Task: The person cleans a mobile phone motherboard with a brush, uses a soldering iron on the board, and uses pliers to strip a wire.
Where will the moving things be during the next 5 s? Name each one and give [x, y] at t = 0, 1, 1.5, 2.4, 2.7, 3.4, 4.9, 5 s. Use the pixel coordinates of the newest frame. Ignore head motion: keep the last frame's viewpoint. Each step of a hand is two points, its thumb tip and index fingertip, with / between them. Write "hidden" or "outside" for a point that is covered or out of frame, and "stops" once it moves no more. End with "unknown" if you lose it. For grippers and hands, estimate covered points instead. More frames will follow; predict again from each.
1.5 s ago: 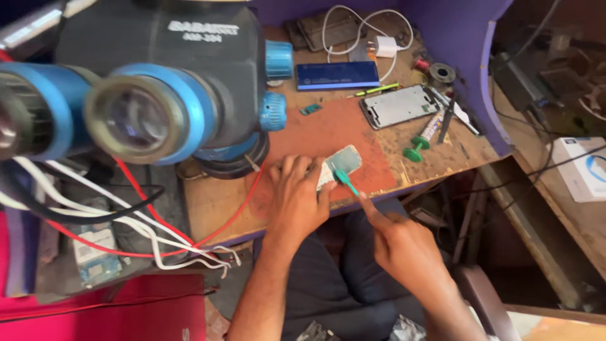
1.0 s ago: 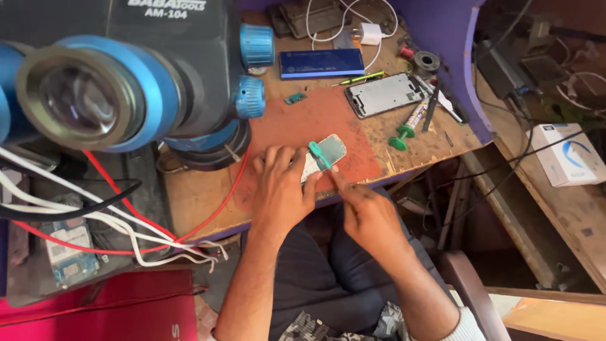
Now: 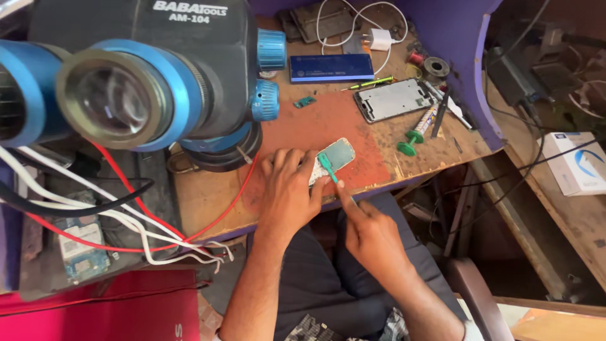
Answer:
green toothbrush: [336, 181] [356, 187] [366, 185] [341, 174] [346, 192] [339, 171] [345, 172] [351, 188]
right hand: [354, 221]/[343, 184] [369, 227]/[360, 189] [380, 217]/[370, 182] [360, 210]/[346, 176] [366, 225]/[357, 190] [356, 207]/[344, 173] [359, 210]/[346, 174] [365, 222]/[352, 189]

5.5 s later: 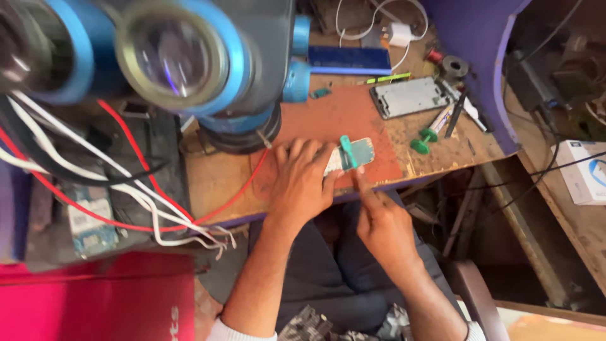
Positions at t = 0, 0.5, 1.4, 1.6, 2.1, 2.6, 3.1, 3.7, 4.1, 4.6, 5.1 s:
green toothbrush: [357, 169] [350, 158] [364, 196] [358, 176] [365, 197] [363, 190] [357, 168] [357, 165] [357, 168] [365, 192] [369, 187]
right hand: [367, 206]/[359, 170] [364, 194]/[355, 157] [375, 232]/[365, 194] [372, 212]/[363, 177] [378, 235]/[370, 200] [375, 227]/[365, 190] [371, 207]/[360, 170] [368, 203]/[360, 165] [371, 209]/[362, 171] [378, 233]/[370, 197] [381, 224]/[370, 188]

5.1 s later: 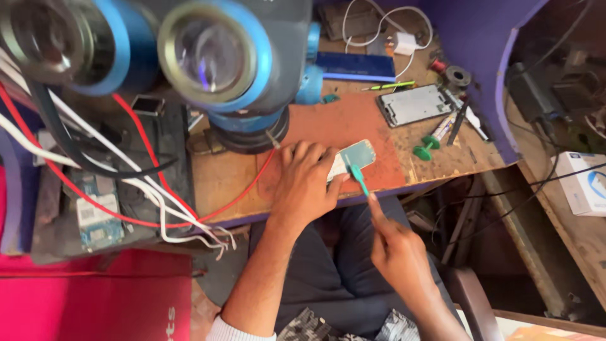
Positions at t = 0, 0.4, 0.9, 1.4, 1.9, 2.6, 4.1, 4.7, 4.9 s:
green toothbrush: [367, 194] [353, 166] [362, 190] [367, 203] [365, 184] [366, 196] [366, 194] [367, 198] [357, 168]
right hand: [378, 231]/[369, 195] [364, 204]/[358, 166] [372, 226]/[366, 191] [376, 243]/[372, 207] [374, 223]/[367, 187] [374, 233]/[368, 197] [376, 228]/[372, 197] [378, 236]/[372, 202] [368, 204]/[363, 168]

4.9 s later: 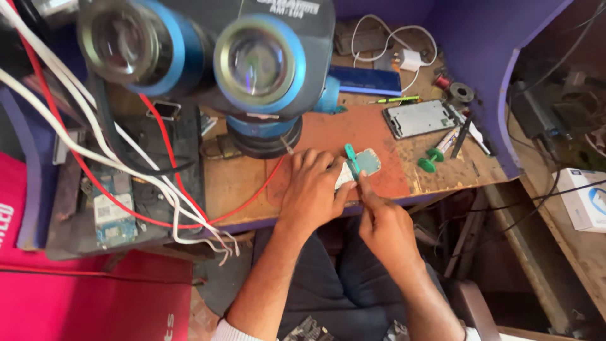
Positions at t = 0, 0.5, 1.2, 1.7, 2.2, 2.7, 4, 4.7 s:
green toothbrush: [359, 173] [366, 192] [362, 177] [373, 202] [377, 204] [368, 188] [377, 213] [470, 131]
left hand: [350, 185]/[342, 162] [350, 186]/[340, 162] [351, 183]/[341, 159] [347, 188]/[338, 164] [346, 184]/[340, 162] [349, 184]/[341, 158] [347, 183]/[339, 159] [338, 172]/[334, 148]
right hand: [371, 208]/[364, 173] [377, 228]/[371, 194] [374, 215]/[366, 179] [382, 236]/[378, 205] [385, 236]/[379, 203] [376, 223]/[372, 188] [389, 248]/[382, 216] [443, 165]/[449, 144]

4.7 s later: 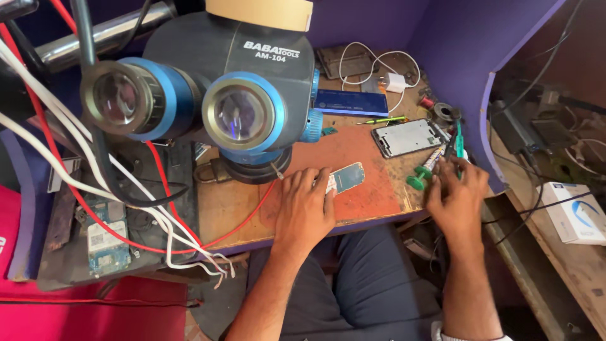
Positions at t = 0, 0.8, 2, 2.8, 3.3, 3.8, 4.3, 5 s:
white keypad phone body with exposed motherboard: [337, 180] [336, 182] [331, 178] [329, 186] [331, 186] [331, 187] [331, 187] [312, 190]
green toothbrush: [459, 147] [446, 142] stops
black tweezers: [447, 152] [447, 152] [396, 204] [359, 223] [357, 224] [357, 224] [357, 224] [387, 216]
left hand: [332, 192]/[328, 168] [338, 195]/[325, 170] [323, 185]/[320, 169] [332, 193]/[330, 180] [333, 196]/[333, 184] [335, 198]/[333, 183] [336, 200]/[334, 182] [300, 183]/[331, 177]
right hand: [435, 180]/[440, 160] [469, 172]/[470, 167] [386, 195]/[394, 196] [348, 213]/[353, 205] [347, 210]/[351, 206] [348, 210]/[351, 205] [346, 211]/[349, 205] [387, 209]/[385, 198]

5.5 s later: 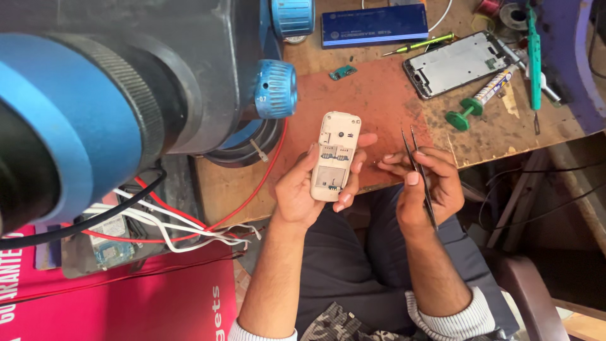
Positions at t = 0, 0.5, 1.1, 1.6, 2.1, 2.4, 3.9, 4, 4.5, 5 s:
white keypad phone body with exposed motherboard: [335, 156] [340, 156] [349, 158] [350, 160] [352, 161] [352, 161] [343, 156] [342, 155] [345, 144] [353, 146]
black tweezers: [420, 178] [423, 204] [393, 204] [394, 204] [398, 205] [396, 205] [411, 205] [411, 207] [409, 195] [504, 154]
left hand: [311, 146]/[367, 137] [313, 142]/[362, 136] [323, 145]/[365, 161] [325, 146]/[364, 158] [328, 148]/[363, 153] [329, 148]/[364, 152] [318, 144]/[360, 141] [318, 143]/[357, 139] [330, 143]/[355, 137] [358, 158]/[354, 128]
right hand: [412, 170]/[418, 156] [407, 180]/[415, 168] [374, 189]/[383, 182] [377, 188]/[387, 179] [380, 189]/[389, 179] [379, 189]/[388, 179] [393, 189]/[405, 181] [391, 194]/[401, 185] [387, 180]/[391, 163] [498, 138]/[511, 138]

